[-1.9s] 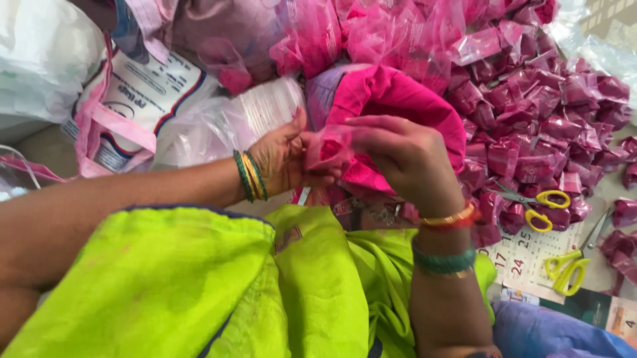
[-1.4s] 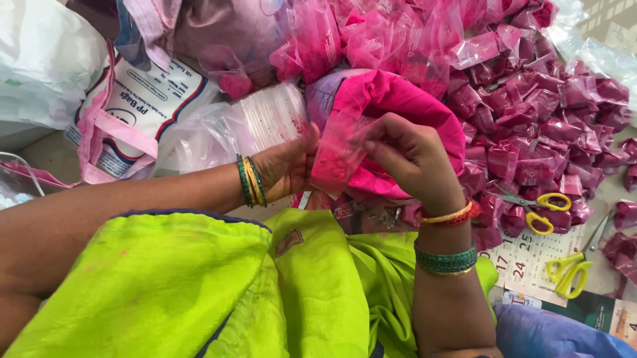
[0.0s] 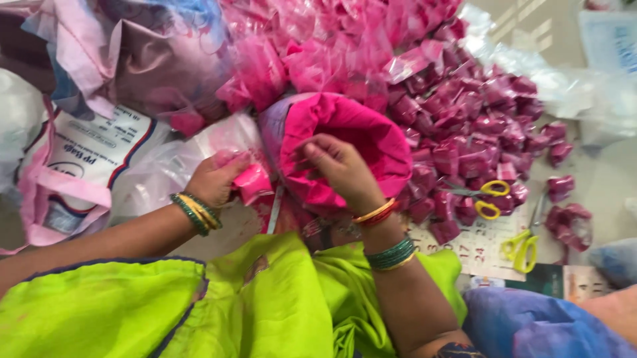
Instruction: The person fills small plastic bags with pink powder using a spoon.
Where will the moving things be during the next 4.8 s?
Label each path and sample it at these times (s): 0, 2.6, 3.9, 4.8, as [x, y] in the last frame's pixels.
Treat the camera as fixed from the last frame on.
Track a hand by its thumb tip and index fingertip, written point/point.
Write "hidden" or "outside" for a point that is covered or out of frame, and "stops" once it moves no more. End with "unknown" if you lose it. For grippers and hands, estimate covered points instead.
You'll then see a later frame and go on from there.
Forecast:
left hand: [244, 157]/[251, 157] [138, 146]/[121, 139] [156, 177]/[152, 177] [255, 157]/[257, 153]

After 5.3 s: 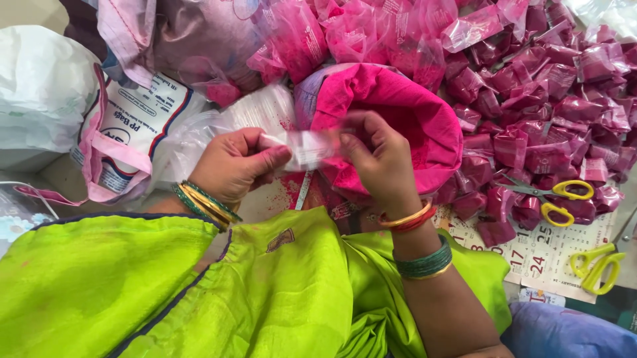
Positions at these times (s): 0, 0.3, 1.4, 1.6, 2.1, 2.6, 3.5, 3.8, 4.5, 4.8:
small clear printed plastic bag: [304, 150] [301, 158] [290, 189] [285, 182] [295, 173] [298, 173] [310, 163] [318, 158] [305, 169] [300, 174]
metal spoon: hidden hidden hidden hidden hidden hidden [400, 128] [405, 117] [322, 161] [394, 118]
left hand: [284, 153]/[282, 157] [295, 179]/[282, 179] [295, 215]/[306, 162] [286, 204]/[297, 159] [288, 204]/[300, 157] [297, 204]/[302, 155] [308, 194]/[308, 148] [318, 189]/[319, 145] [307, 197]/[309, 152] [304, 200]/[305, 156]
right hand: [344, 137]/[341, 121] [299, 189]/[280, 175] [307, 218]/[274, 198] [314, 212]/[294, 191] [378, 171]/[386, 160] [385, 128]/[394, 128] [414, 115]/[418, 113] [430, 99]/[436, 100] [351, 167]/[347, 166] [420, 108]/[429, 112]

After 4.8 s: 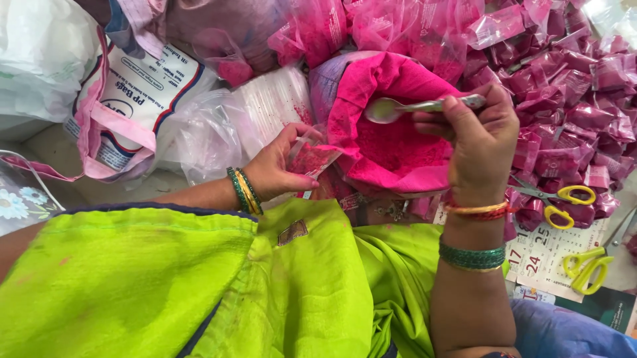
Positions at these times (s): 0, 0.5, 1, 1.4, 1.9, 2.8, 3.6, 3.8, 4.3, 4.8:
small clear printed plastic bag: [313, 158] [312, 159] [316, 157] [329, 147] [319, 161] [311, 160] [332, 151] [332, 152] [317, 154] [300, 160]
metal spoon: [421, 106] [404, 133] [417, 118] [423, 112] [340, 164] [407, 131] [428, 114] [416, 115] [417, 128] [418, 135]
left hand: [314, 186]/[318, 140] [313, 187]/[317, 141] [316, 186]/[322, 139] [327, 180]/[335, 128] [323, 187]/[331, 133] [311, 188]/[318, 140] [329, 183]/[338, 131] [329, 183]/[338, 130] [320, 183]/[326, 130] [304, 187]/[308, 137]
right hand: [450, 99]/[460, 103] [412, 116]/[418, 118] [443, 106]/[450, 107] [461, 99]/[467, 99] [369, 176]/[364, 167] [410, 117]/[417, 122] [463, 99]/[473, 100] [449, 98]/[456, 103] [414, 135]/[415, 135] [421, 120]/[428, 125]

